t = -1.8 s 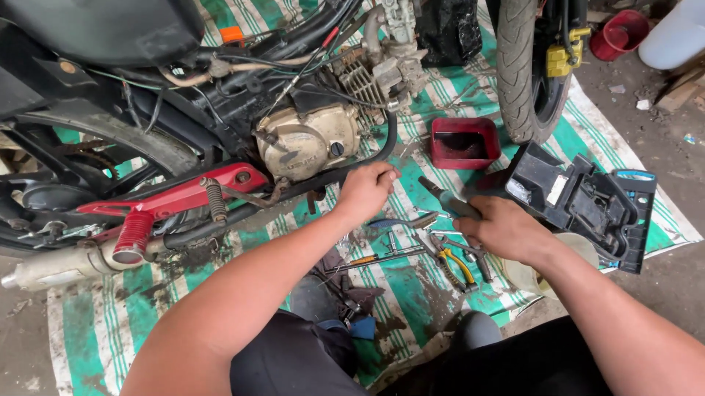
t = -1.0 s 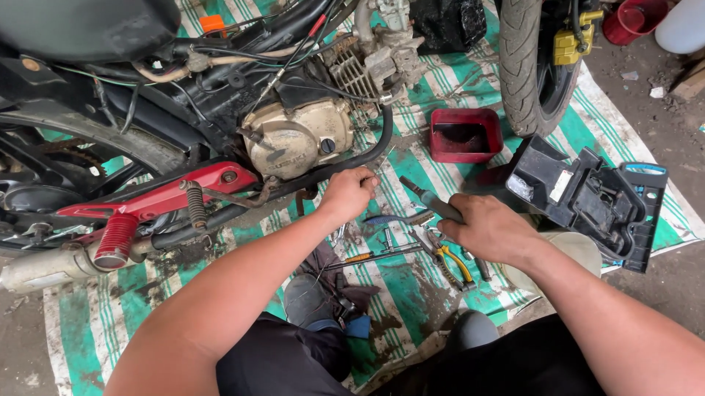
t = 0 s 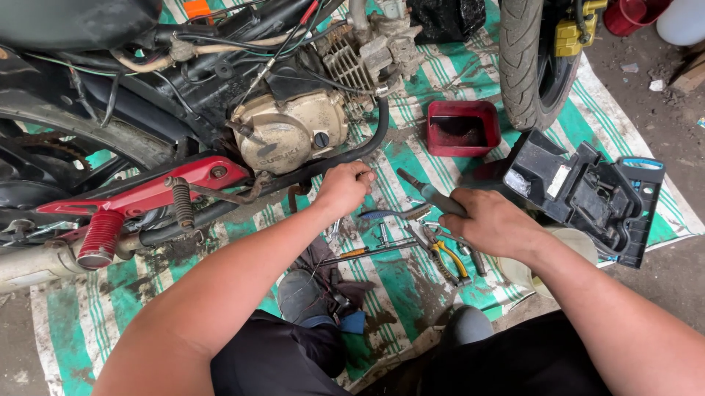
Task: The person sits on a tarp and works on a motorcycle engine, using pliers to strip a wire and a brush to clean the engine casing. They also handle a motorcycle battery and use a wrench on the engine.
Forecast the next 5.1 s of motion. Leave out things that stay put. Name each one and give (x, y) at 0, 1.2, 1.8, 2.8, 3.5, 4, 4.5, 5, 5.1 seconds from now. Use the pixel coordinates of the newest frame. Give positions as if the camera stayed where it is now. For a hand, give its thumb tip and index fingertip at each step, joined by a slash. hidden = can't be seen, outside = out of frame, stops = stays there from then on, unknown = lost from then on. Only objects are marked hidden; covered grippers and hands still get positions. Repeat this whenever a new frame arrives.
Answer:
teal and grey handled pliers: (431, 194) (434, 185) (436, 179) (438, 179) (438, 178) (439, 174) (447, 130) (399, 142) (391, 138)
long thin wire: hidden hidden hidden hidden hidden (380, 158) (383, 142) (365, 140) (362, 140)
left hand: (369, 178)/(372, 178) (376, 172)/(378, 172) (375, 170)/(378, 172) (374, 172)/(376, 170) (374, 174)/(376, 170) (370, 175)/(373, 179) (369, 160)/(374, 164) (361, 153)/(363, 154) (357, 157)/(359, 155)
right hand: (448, 223)/(458, 222) (452, 216)/(461, 213) (454, 211)/(460, 203) (457, 207)/(467, 205) (456, 208)/(468, 205) (459, 199)/(469, 195) (448, 158)/(457, 161) (405, 163)/(415, 167) (397, 159)/(407, 160)

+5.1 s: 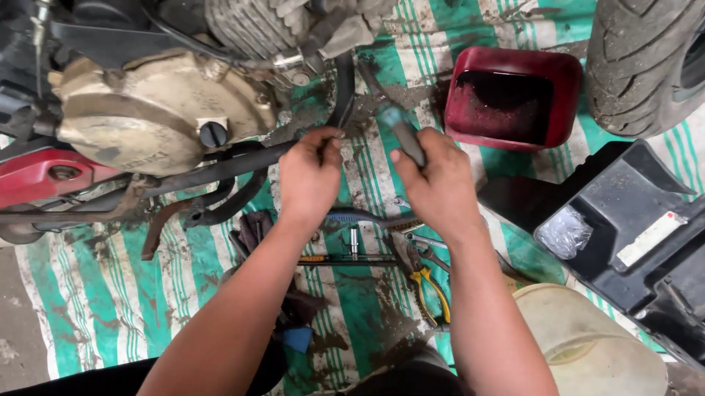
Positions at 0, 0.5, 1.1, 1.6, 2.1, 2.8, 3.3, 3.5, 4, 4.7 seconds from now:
teal and grey handled pliers: (391, 117) (383, 114) (400, 115) (388, 151) (377, 156) (409, 224) (411, 282) (433, 262) (427, 267) (380, 186)
long thin wire: (346, 113) (332, 118) (330, 100) (335, 159) (344, 182) (347, 194) (357, 191) (361, 190) (370, 187) (353, 202)
left hand: (332, 144)/(341, 138) (322, 144)/(329, 140) (324, 137)/(310, 134) (328, 181)/(311, 184) (342, 202)/(332, 202) (331, 205)/(336, 192) (336, 231)/(349, 221) (335, 223)/(350, 213) (360, 199)/(374, 188) (341, 220)/(352, 214)
right hand: (395, 155)/(414, 158) (383, 153)/(397, 148) (394, 152)/(407, 149) (390, 185)/(399, 183) (376, 187)/(381, 183) (406, 260)/(416, 254) (399, 314)/(414, 325) (417, 296)/(427, 304) (423, 285)/(428, 285) (377, 215)/(384, 223)

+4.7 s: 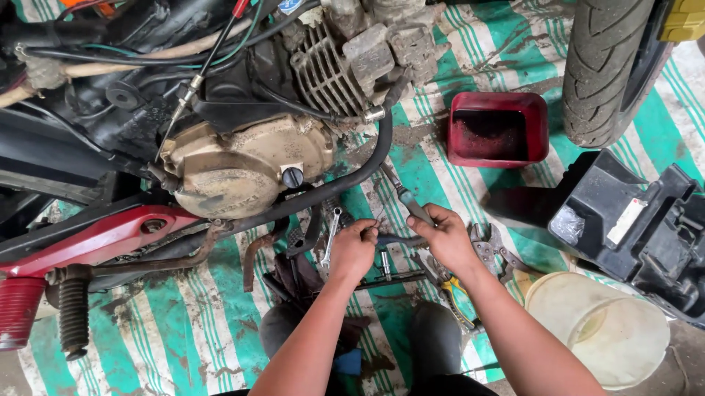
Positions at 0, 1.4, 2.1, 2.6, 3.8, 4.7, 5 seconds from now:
teal and grey handled pliers: (408, 199) (482, 228) (473, 220) (456, 219) (451, 227) (474, 240) (478, 237)
long thin wire: (381, 217) (404, 186) (421, 179) (407, 198) (400, 210) (421, 225) (420, 229)
left hand: (374, 233)/(379, 227) (385, 209)/(398, 203) (388, 215)/(403, 208) (385, 222)/(400, 214) (382, 231)/(390, 214) (423, 235)/(411, 224) (417, 231)/(423, 229)
right hand: (408, 223)/(415, 230) (484, 265)/(491, 260) (480, 252)/(491, 261) (469, 250)/(469, 257) (465, 250)/(470, 264) (506, 264)/(506, 261) (503, 273)/(503, 262)

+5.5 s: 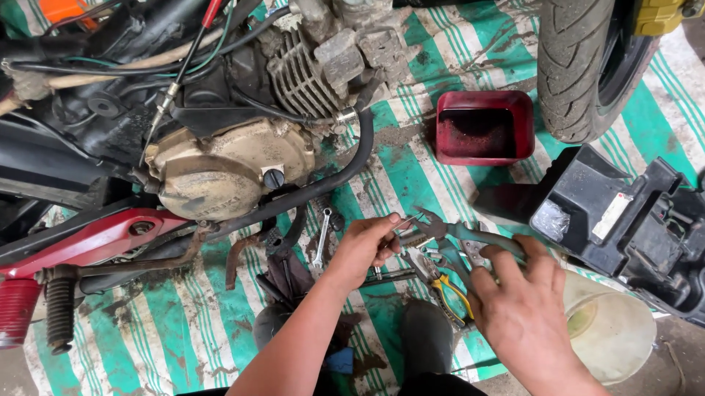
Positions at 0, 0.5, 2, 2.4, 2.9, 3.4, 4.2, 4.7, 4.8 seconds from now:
teal and grey handled pliers: (454, 240) (481, 243) (435, 239) stops
long thin wire: (405, 221) (403, 208) (414, 143) (420, 146) (414, 156) (397, 159) (396, 169) (371, 171) (369, 171)
left hand: (395, 217)/(407, 229) (382, 216)/(400, 210) (356, 128)/(372, 111) (365, 133)/(376, 118) (382, 134)/(384, 119) (383, 123)/(381, 117) (372, 125)/(370, 124) (386, 110)/(386, 118) (387, 107)/(386, 115)
right hand: (470, 292)/(476, 270) (490, 296)/(497, 274) (444, 173)/(431, 158) (445, 167)/(428, 157) (431, 180)/(416, 167) (406, 197)/(393, 175) (393, 193)/(384, 169) (364, 215)/(355, 194) (357, 216)/(353, 197)

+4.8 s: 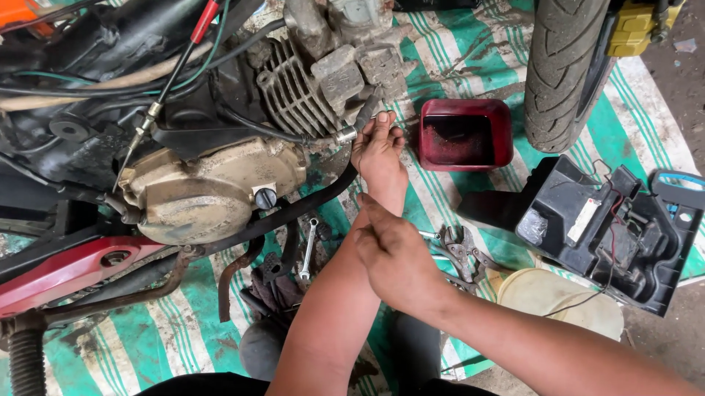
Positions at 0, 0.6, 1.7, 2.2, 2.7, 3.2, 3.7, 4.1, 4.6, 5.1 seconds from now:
teal and grey handled pliers: (431, 252) (431, 252) (431, 252) (441, 246) (447, 238) (410, 183) (411, 172) (408, 160) (410, 152) (406, 149)
long thin wire: (363, 181) (367, 193) (409, 333) (409, 335) (413, 342) (405, 345) (403, 355) (404, 355) (372, 362) (392, 354)
left hand: (380, 114)/(379, 122) (348, 157)/(380, 152) (353, 150)/(365, 143) (355, 153)/(369, 148) (349, 148)/(366, 139) (343, 153)/(366, 141) (339, 163)/(363, 150) (334, 160)/(354, 153) (324, 179)/(338, 154) (327, 184)/(331, 152)
right hand: (357, 233)/(350, 211) (341, 254)/(362, 205) (528, 360)/(515, 350) (429, 269)/(442, 241) (428, 252)/(441, 247) (408, 216)/(422, 216) (408, 195)/(420, 195) (404, 186)/(419, 186) (408, 170)/(423, 175) (402, 170)/(419, 174)

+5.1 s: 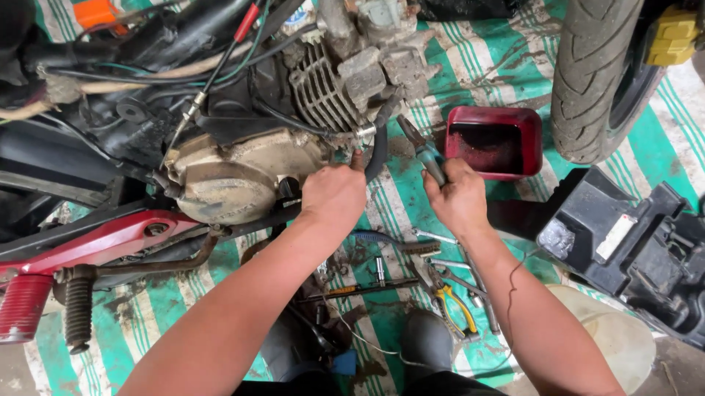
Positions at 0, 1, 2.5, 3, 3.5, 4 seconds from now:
teal and grey handled pliers: (426, 155) (416, 160) (413, 154) (410, 151) stops
long thin wire: (399, 354) (406, 338) (415, 340) (419, 339) stops
left hand: (348, 185)/(354, 154) (361, 162)/(365, 152) (360, 164)/(369, 152) (361, 163)/(370, 152) (363, 168)/(373, 156) (363, 169)/(371, 158)
right hand: (422, 176)/(439, 180) (418, 178)/(421, 193) (414, 171)/(420, 185) (412, 168)/(418, 181) (410, 162)/(416, 178) (408, 161)/(414, 173)

